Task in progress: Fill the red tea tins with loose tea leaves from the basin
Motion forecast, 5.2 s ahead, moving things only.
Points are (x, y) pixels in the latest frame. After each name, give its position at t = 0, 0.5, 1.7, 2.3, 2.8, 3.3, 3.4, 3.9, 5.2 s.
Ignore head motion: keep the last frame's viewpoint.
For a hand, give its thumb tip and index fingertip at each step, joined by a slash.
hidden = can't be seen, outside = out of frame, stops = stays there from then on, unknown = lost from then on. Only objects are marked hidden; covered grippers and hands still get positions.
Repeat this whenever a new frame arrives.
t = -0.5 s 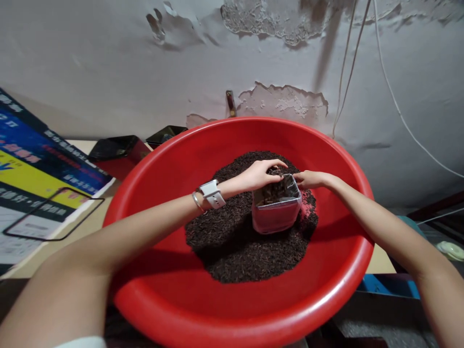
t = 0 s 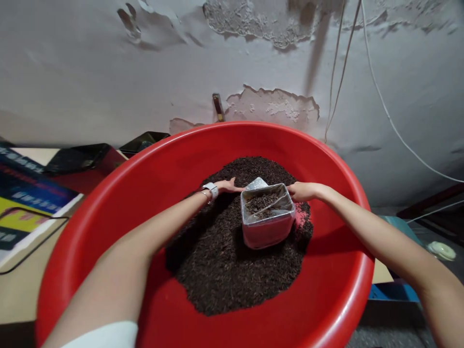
left hand: (247, 192)/(235, 178) (240, 186)/(242, 181) unknown
right hand: (290, 199)/(284, 200) (290, 200)/(285, 202) (291, 205)/(287, 208) stops

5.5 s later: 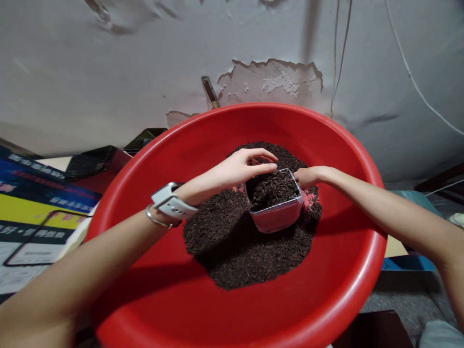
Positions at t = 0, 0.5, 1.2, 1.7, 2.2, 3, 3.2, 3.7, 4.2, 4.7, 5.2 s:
left hand: (276, 167)/(276, 164) (242, 173)/(244, 169) (238, 174)/(244, 172) (252, 232)/(252, 198) (248, 226)/(254, 203) (251, 174)/(251, 162) (240, 209)/(240, 185) (243, 269)/(246, 226) (246, 189)/(244, 171) (277, 178)/(283, 169) (238, 172)/(241, 166)
right hand: (296, 189)/(292, 192) (279, 180)/(268, 173) (277, 195)/(270, 192) (277, 161)/(276, 163) (279, 158)/(279, 161) (277, 175)/(275, 175) (278, 181)/(274, 184) (281, 172)/(276, 177) (282, 166)/(276, 171) (281, 162)/(275, 163) (275, 191)/(269, 192)

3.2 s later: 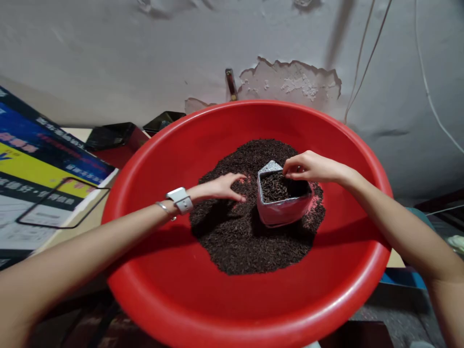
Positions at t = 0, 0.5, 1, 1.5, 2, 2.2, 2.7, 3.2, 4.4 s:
left hand: (247, 200)/(248, 179) (243, 258)/(249, 219) (259, 181)/(258, 164) (292, 174)/(297, 166) (255, 163)/(256, 159) (250, 189)/(249, 174) (258, 268)/(252, 217) (257, 259)/(268, 239) (257, 152)/(244, 147)
right hand: (290, 177)/(286, 180) (294, 170)/(288, 174) (296, 164)/(289, 168) (295, 160)/(289, 160) (285, 187)/(280, 188) (286, 191)/(280, 192) (295, 150)/(295, 154) (299, 145)/(298, 149) (300, 144)/(297, 149)

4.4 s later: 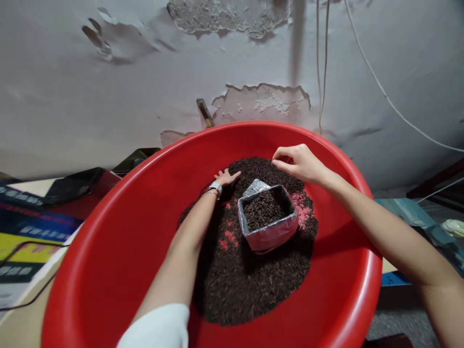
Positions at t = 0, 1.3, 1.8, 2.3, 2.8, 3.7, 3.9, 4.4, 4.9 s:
left hand: (241, 172)/(227, 169) (276, 182)/(277, 165) (256, 177)/(246, 172) (250, 177)/(248, 177) (270, 193)/(276, 183) (235, 175)/(240, 171) (237, 180)/(242, 174) (246, 189)/(247, 182) (254, 208)/(256, 197)
right hand: (275, 163)/(273, 167) (288, 149)/(287, 154) (281, 156)/(280, 162) (271, 167)/(272, 172) (274, 165)/(276, 170) (271, 213)/(263, 210) (277, 216)/(269, 221) (278, 210)/(267, 221) (280, 170)/(266, 174)

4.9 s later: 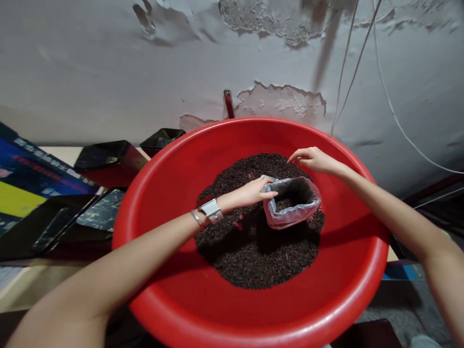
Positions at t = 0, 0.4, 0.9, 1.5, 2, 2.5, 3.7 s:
left hand: (277, 193)/(276, 185) (276, 194)/(266, 190) (276, 193)/(262, 199) stops
right hand: (300, 163)/(287, 165) (280, 180)/(276, 159) (277, 178)/(278, 167) (284, 166)/(281, 164) (282, 167)/(284, 179) (286, 171)/(296, 167) (277, 161)/(274, 157)

